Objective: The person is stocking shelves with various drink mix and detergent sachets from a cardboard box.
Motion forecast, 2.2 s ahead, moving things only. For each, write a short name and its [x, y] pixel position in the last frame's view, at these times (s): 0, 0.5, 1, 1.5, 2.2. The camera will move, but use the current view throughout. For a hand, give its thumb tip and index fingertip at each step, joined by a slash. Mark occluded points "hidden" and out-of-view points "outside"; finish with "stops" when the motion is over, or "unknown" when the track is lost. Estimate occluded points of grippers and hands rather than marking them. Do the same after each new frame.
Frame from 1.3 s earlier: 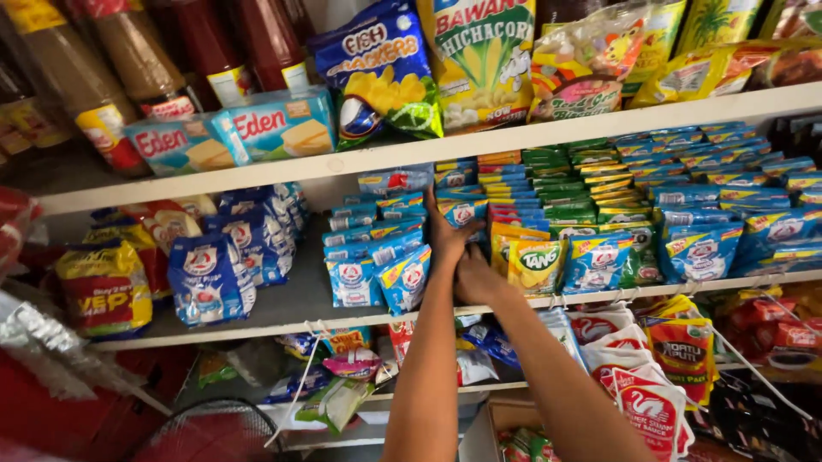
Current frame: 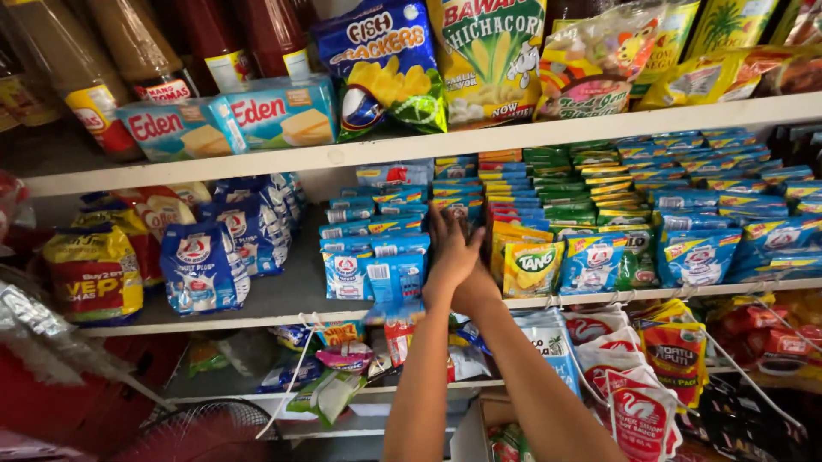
blue Bear Brand milk sachet: [394, 305] [386, 282] [388, 281] [399, 286] [406, 275]
bunch of blue Bear Brand sachets: [459, 213] [458, 196] [460, 212] [450, 233] [450, 233]
left hand: [479, 230]/[446, 206] [476, 216]/[446, 192] [475, 241]/[453, 212] [415, 330]/[412, 314] [401, 293]/[374, 270]
right hand: [437, 274]/[431, 226] [452, 272]/[449, 248] [399, 296]/[376, 280] [409, 295]/[404, 253] [411, 290]/[435, 254]

